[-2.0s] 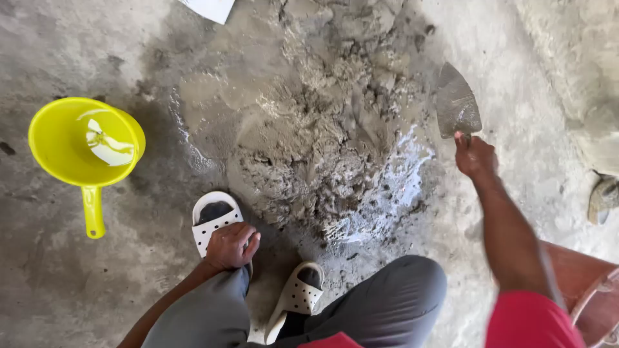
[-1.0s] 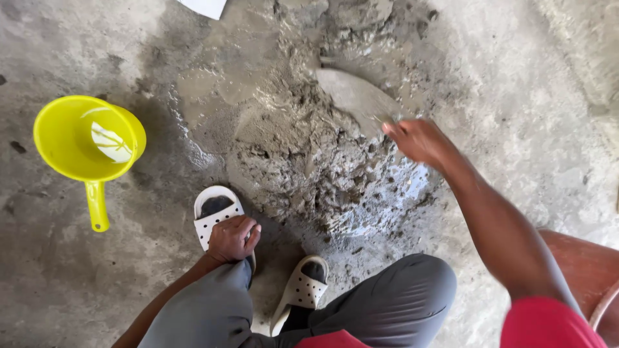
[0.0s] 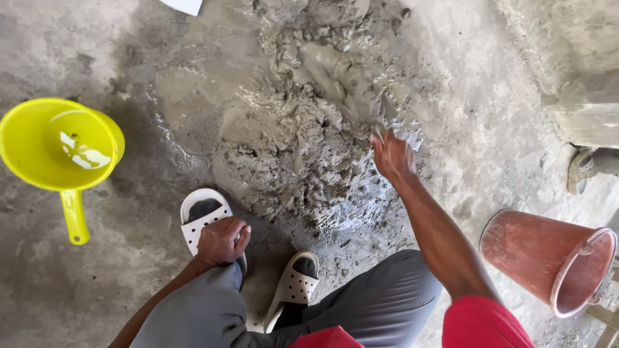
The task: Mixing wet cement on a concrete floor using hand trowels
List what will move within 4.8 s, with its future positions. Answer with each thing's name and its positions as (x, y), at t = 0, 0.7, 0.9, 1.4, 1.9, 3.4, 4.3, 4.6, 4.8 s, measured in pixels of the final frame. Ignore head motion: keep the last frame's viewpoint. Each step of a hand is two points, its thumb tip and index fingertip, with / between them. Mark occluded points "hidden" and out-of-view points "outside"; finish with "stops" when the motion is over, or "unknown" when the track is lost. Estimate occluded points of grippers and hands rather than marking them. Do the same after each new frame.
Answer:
large pointed steel trowel: (371, 121) (392, 104) (381, 101) (401, 151) (388, 97) (425, 189) (410, 193) (348, 187) (352, 185)
small trowel with light wooden handle: hidden hidden hidden hidden hidden hidden (244, 69) (251, 104) (276, 132)
left hand: (249, 227)/(243, 227) (247, 223)/(241, 225) (249, 225)/(243, 226) (249, 225)/(244, 228) (251, 230)/(246, 232) (375, 13)/outside (236, 98)/(213, 90) (239, 131)/(229, 125) (249, 160)/(245, 149)
right hand: (367, 136)/(380, 138) (400, 129)/(409, 141) (394, 130)/(405, 146) (408, 159)/(430, 196) (392, 113)/(403, 123) (409, 223)/(413, 231) (397, 202)/(385, 215) (341, 199)/(343, 200) (341, 202)/(341, 200)

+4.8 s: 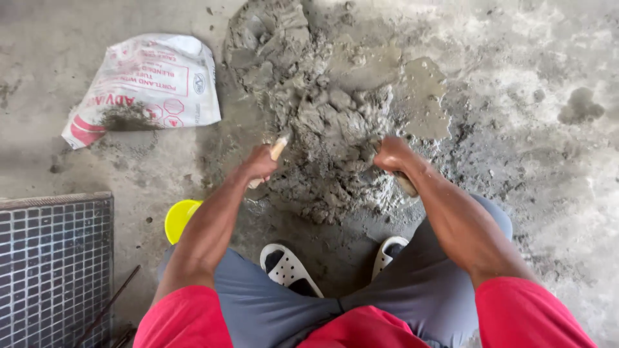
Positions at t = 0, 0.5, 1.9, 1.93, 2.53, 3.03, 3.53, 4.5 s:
large pointed steel trowel: (379, 145) (360, 161) (357, 161) (356, 158) (425, 93) (370, 134) (355, 131) (348, 117)
small trowel with light wooden handle: (281, 141) (284, 173) (291, 170) (293, 170) (276, 114) (287, 130) (282, 150) (305, 159)
left hand: (273, 167)/(272, 163) (262, 206)/(256, 199) (291, 192)/(283, 191) (291, 192)/(284, 192) (271, 143)/(263, 142) (280, 158)/(279, 153) (262, 180)/(259, 165) (298, 179)/(291, 181)
right hand: (377, 163)/(383, 163) (370, 186)/(383, 182) (365, 193)/(373, 187) (364, 191)/(371, 183) (416, 128)/(431, 134) (383, 150)/(386, 146) (369, 161)/(387, 146) (351, 143)/(375, 146)

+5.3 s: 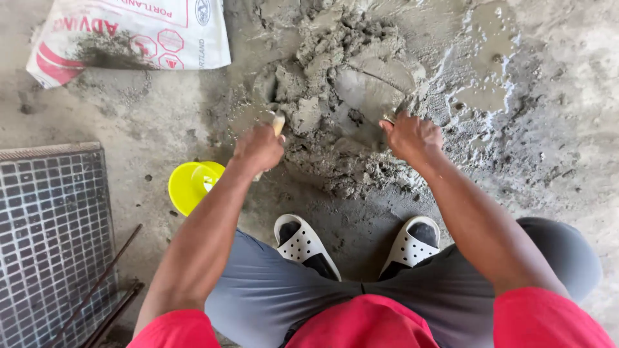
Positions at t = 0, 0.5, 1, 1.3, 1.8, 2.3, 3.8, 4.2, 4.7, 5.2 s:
large pointed steel trowel: (377, 99) (377, 97) (381, 99) (379, 119) (396, 108) (424, 62) (376, 39) outside outside (348, 23)
small trowel with light wooden handle: (279, 118) (333, 140) (260, 112) (289, 122) (274, 146) (281, 94) (247, 75) (240, 64) (241, 71) (247, 70)
left hand: (276, 140)/(270, 138) (314, 166)/(307, 160) (259, 145)/(244, 150) (286, 151)/(278, 151) (268, 170)/(257, 179) (284, 117)/(278, 115) (249, 96)/(243, 109) (238, 96)/(241, 108) (241, 96)/(241, 107) (249, 104)/(253, 111)
right hand: (383, 119)/(405, 125) (400, 135)/(415, 148) (390, 117)/(410, 124) (403, 148)/(426, 155) (414, 118)/(439, 133) (440, 82)/(446, 94) (382, 45)/(407, 42) outside (362, 3)/outside (354, 51)/(381, 43)

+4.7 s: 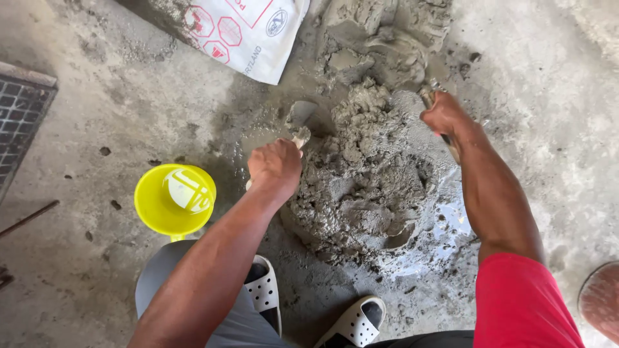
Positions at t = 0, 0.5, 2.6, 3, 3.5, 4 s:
large pointed steel trowel: (424, 87) (417, 143) (383, 225) (473, 194) (373, 153) (451, 188)
small trowel with light wooden handle: (301, 131) (304, 130) (360, 225) (316, 142) (316, 149) (305, 150)
left hand: (290, 155)/(282, 164) (291, 163)/(289, 169) (335, 278)/(320, 255) (300, 165)/(295, 158) (303, 176)/(303, 164) (291, 176)/(292, 173)
right hand: (423, 119)/(427, 115) (412, 171)/(435, 175) (397, 249)/(398, 231) (469, 227)/(477, 235) (383, 171)/(386, 197) (465, 218)/(474, 231)

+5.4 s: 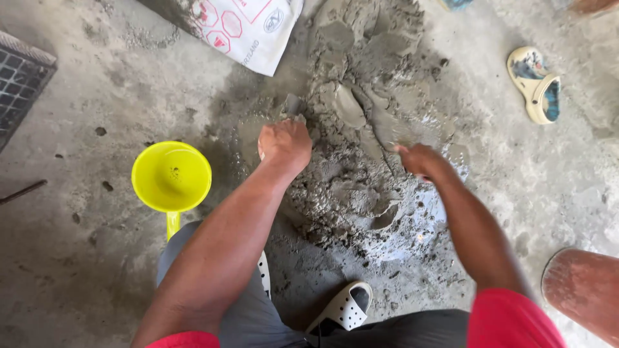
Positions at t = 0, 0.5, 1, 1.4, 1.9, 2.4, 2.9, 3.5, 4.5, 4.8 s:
large pointed steel trowel: (389, 133) (394, 132) (405, 167) (416, 199) (452, 185) (392, 12) (373, 43) (407, 123) (420, 147) (264, 200)
small trowel with light wooden handle: (293, 113) (300, 121) (299, 118) (302, 124) (309, 130) (284, 95) (284, 89) (283, 88) (260, 90) (252, 91)
left hand: (287, 142)/(293, 151) (300, 153)/(300, 160) (301, 146)/(298, 153) (287, 150)/(285, 149) (294, 118)/(289, 136) (289, 120)/(288, 128) (286, 113)/(290, 123) (291, 115)/(297, 121) (266, 97)/(275, 116) (239, 106)/(246, 117)
right hand: (394, 152)/(412, 169) (403, 158)/(404, 152) (412, 197)/(424, 184) (426, 233)/(433, 224) (450, 216)/(458, 223) (388, 34)/(407, 41) (381, 74)/(387, 61) (417, 149)/(440, 163) (423, 168)/(424, 198) (268, 209)/(270, 230)

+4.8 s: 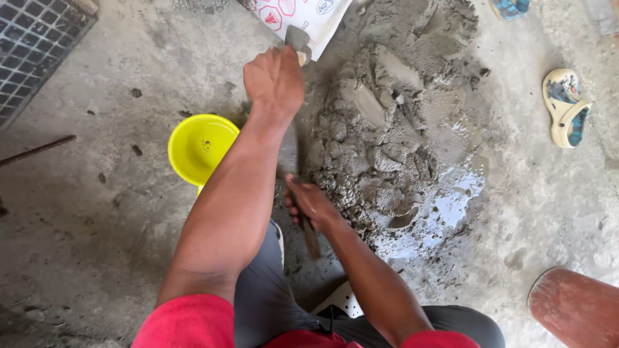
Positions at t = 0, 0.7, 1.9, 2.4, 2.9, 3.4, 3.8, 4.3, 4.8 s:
large pointed steel trowel: (289, 166) (371, 69) (439, 120) (448, 122) (420, 126) (397, 153) (400, 140) (415, 172) (421, 172)
left hand: (284, 63)/(286, 76) (294, 61)/(291, 78) (331, 72)/(326, 106) (335, 83)/(329, 109) (331, 70)/(328, 96) (351, 95)/(346, 113) (351, 91)/(346, 105) (323, 89)/(318, 99) (343, 89)/(339, 83)
right hand: (291, 175)/(290, 197) (373, 72)/(354, 79) (442, 150)/(446, 148) (456, 138)/(450, 166) (437, 140)/(450, 144) (409, 175)/(417, 195) (401, 165)/(409, 176) (418, 202)/(431, 201) (424, 203)/(433, 202)

